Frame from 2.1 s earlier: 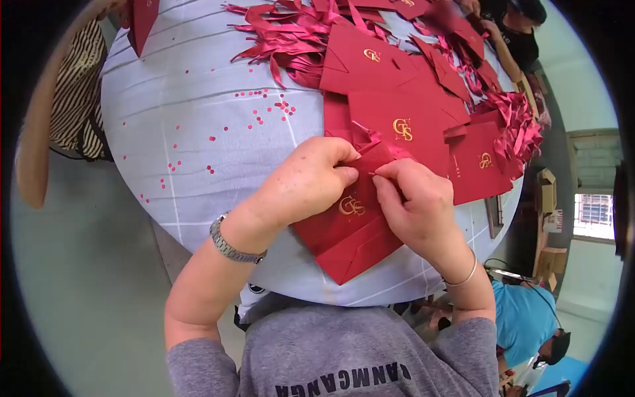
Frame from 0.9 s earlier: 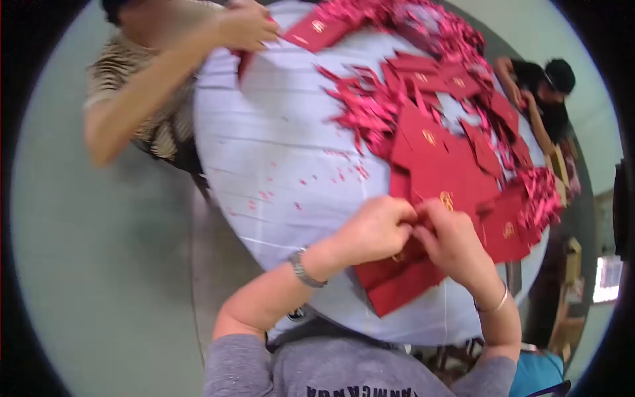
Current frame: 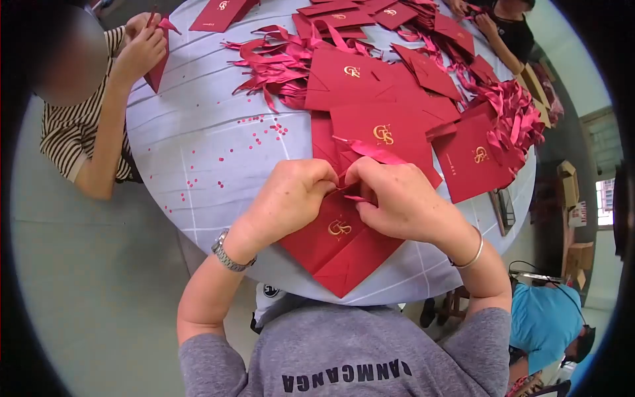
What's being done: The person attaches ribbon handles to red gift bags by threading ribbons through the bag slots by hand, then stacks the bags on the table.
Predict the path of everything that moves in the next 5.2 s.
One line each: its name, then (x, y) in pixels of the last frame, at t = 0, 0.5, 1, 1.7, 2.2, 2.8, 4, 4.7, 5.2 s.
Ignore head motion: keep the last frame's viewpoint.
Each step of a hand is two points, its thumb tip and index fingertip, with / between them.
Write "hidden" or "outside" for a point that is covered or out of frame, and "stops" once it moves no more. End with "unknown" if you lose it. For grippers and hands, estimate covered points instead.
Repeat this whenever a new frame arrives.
red gift bag with gold logo: (340, 234) (338, 255) (344, 247) (343, 244) (355, 201) (358, 200) (345, 212) (347, 215) (349, 220)
pink satin ribbon: (375, 153) (376, 159) (336, 179) (365, 189) (423, 188) (437, 195) (354, 154) stops
left hand: (326, 183)/(330, 181) (320, 187)/(325, 184) (271, 158)/(277, 142) (300, 218)/(294, 212) (314, 169)/(311, 170) (316, 170)/(314, 170) (312, 186)/(315, 188) (314, 190)/(322, 184) (313, 189)/(318, 184)
right hand: (363, 200)/(356, 181) (356, 222)/(357, 197) (375, 209)/(373, 188) (398, 223)/(390, 172) (479, 250)/(476, 208) (480, 257)/(482, 230) (337, 191)/(342, 194) (335, 195)/(338, 199) (336, 190)/(343, 194)

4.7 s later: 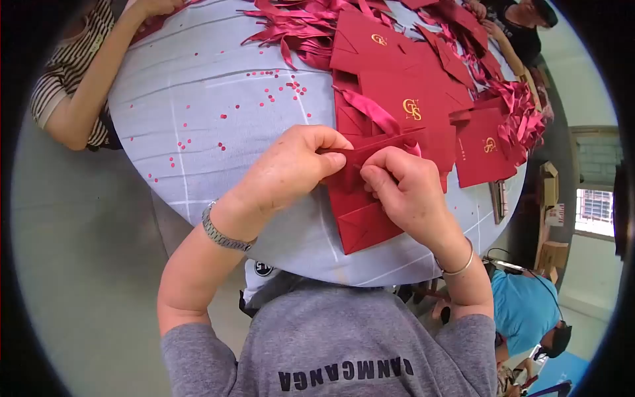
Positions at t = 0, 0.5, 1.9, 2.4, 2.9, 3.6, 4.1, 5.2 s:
red gift bag with gold logo: (377, 191) (377, 196) (412, 194) (411, 186) (399, 186) (404, 182) (393, 183) (422, 202)
pink satin ribbon: (392, 127) (386, 124) (449, 157) (411, 205) (404, 207) (408, 157) (389, 151) (397, 155)
left hand: (341, 160)/(347, 154) (339, 158)/(345, 153) (361, 157)/(369, 153) (357, 160)/(364, 155) (350, 153)/(354, 149) (352, 106)/(368, 92) (354, 109)/(353, 106) unknown
right hand: (367, 168)/(368, 172) (363, 162)/(369, 167) (373, 185)/(392, 166) (425, 178)/(432, 178) (424, 188)/(407, 179) (413, 201)/(403, 184) (408, 204)/(399, 185) (446, 205)/(456, 184)

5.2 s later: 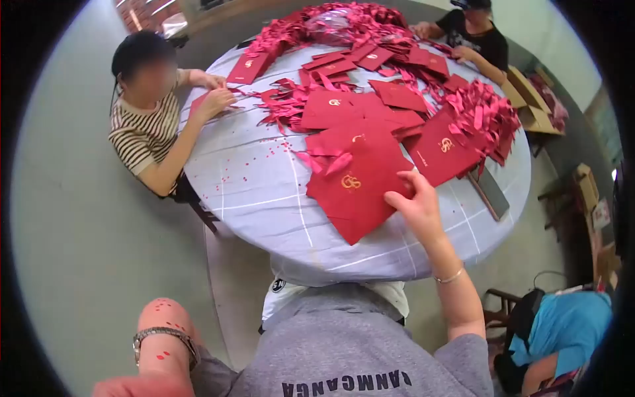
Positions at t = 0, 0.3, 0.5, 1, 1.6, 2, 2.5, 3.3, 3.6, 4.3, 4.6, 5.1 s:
red gift bag with gold logo: (357, 189) (414, 151) (422, 126) (369, 161) (365, 104) (369, 174) (352, 202) (349, 209) stops
pink satin ribbon: (335, 164) (338, 148) (340, 131) (333, 148) stops
pink satin ribbon: hidden hidden hidden (279, 117) (362, 91) (480, 146) (406, 209) (415, 191) (413, 186) (407, 181) stops
right hand: (392, 193)/(398, 176) (459, 165)/(466, 145) (489, 145)/(493, 124) (384, 231)/(375, 199) (370, 40)/(359, 20) (501, 74)/(490, 66) (372, 165)/(370, 163) (364, 172)/(368, 173) (362, 172)/(367, 172) (359, 169)/(364, 167) (358, 172)/(362, 168) (358, 174)/(360, 171)

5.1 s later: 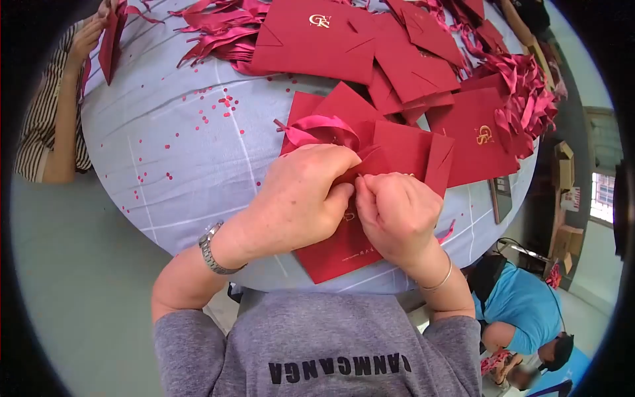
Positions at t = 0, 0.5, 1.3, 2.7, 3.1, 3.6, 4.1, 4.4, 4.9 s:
red gift bag with gold logo: (342, 223) (340, 225) (338, 226) (339, 261) (343, 271) (338, 263) (340, 259) (335, 254) (346, 258)
pink satin ribbon: (319, 125) (319, 125) (319, 125) (319, 161) (287, 207) stops
pink satin ribbon: (444, 233) (445, 239) (412, 273) (451, 256) (402, 274) (339, 209) (380, 241) (368, 231) (425, 272)
left hand: (342, 188)/(352, 161) (341, 188)/(349, 162) (338, 196)/(340, 182) (347, 228)/(353, 222) (342, 241)/(355, 235) (258, 159)/(264, 155) (292, 263)/(290, 239) (295, 257)/(290, 240) (299, 263)/(286, 256)
right hand: (363, 182)/(370, 185) (361, 183)/(369, 189) (363, 196)/(373, 196) (356, 239)/(374, 240) (377, 235)/(377, 227) (369, 220)/(370, 215) (446, 228)/(448, 212) (437, 256)/(441, 246) (495, 303)/(506, 299)

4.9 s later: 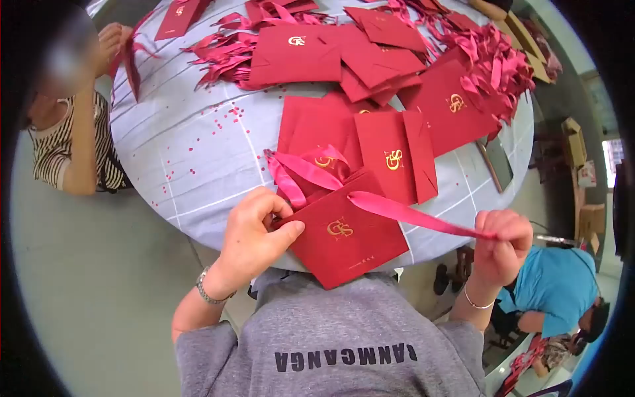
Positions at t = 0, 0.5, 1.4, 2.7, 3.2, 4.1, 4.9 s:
red gift bag with gold logo: (344, 230) (340, 187) (336, 205) (333, 212) (336, 220) (345, 202) (344, 196)
pink satin ribbon: (288, 185) (307, 120) (297, 136) stops
pink satin ribbon: (402, 212) (340, 187) (342, 159) (343, 172) (348, 173) (340, 197) (320, 176)
left hand: (295, 226)/(284, 220) (288, 164)/(282, 158) (291, 187)/(292, 176) (283, 194)/(290, 187) (286, 205)/(294, 197) (287, 206)/(292, 201) (226, 147)/(227, 144)
right hand: (492, 243)/(502, 235) (361, 264)/(374, 233) (313, 204)/(312, 189) (304, 194)/(315, 203) (305, 213)/(301, 198) (356, 209)/(355, 205) (343, 219)/(347, 206)

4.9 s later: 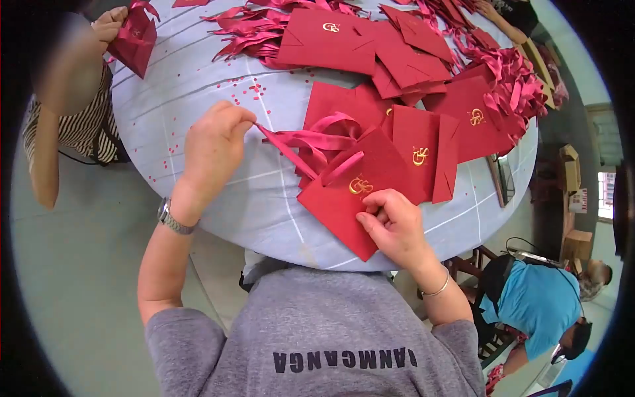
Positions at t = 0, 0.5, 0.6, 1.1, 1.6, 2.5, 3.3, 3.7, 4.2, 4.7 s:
red gift bag with gold logo: (361, 193) (363, 192) (363, 190) (385, 182) (382, 196) (531, 159) (476, 127) stops
pink satin ribbon: (332, 123) (332, 123) (332, 123) (342, 134) (335, 169) hidden hidden hidden hidden hidden
pink satin ribbon: (339, 169) (348, 157) (348, 156) (354, 163) (358, 169) (556, 155) (501, 126) stops
red gift bag with gold logo: (424, 155) (424, 155) (424, 155) (424, 155) (424, 155) (421, 162) (381, 160) (371, 161) (368, 180) (365, 178)
left hand: (245, 124)/(246, 121) (336, 161)/(328, 151) (338, 161)/(330, 154) (331, 135)/(323, 118) (322, 148)/(305, 147) (445, 133)/(436, 106) (359, 89)/(357, 73) (342, 155)/(331, 128) (355, 141)/(355, 130) (351, 145)/(355, 126)
right hand: (360, 216)/(367, 203) (363, 218)/(367, 211) (364, 221)/(367, 212) (394, 153)/(401, 122) (396, 166)/(410, 144) (551, 181)/(554, 176) (426, 170)/(455, 135) (392, 198)/(444, 152) (334, 65)/(326, 48) (231, 25)/(234, 21)

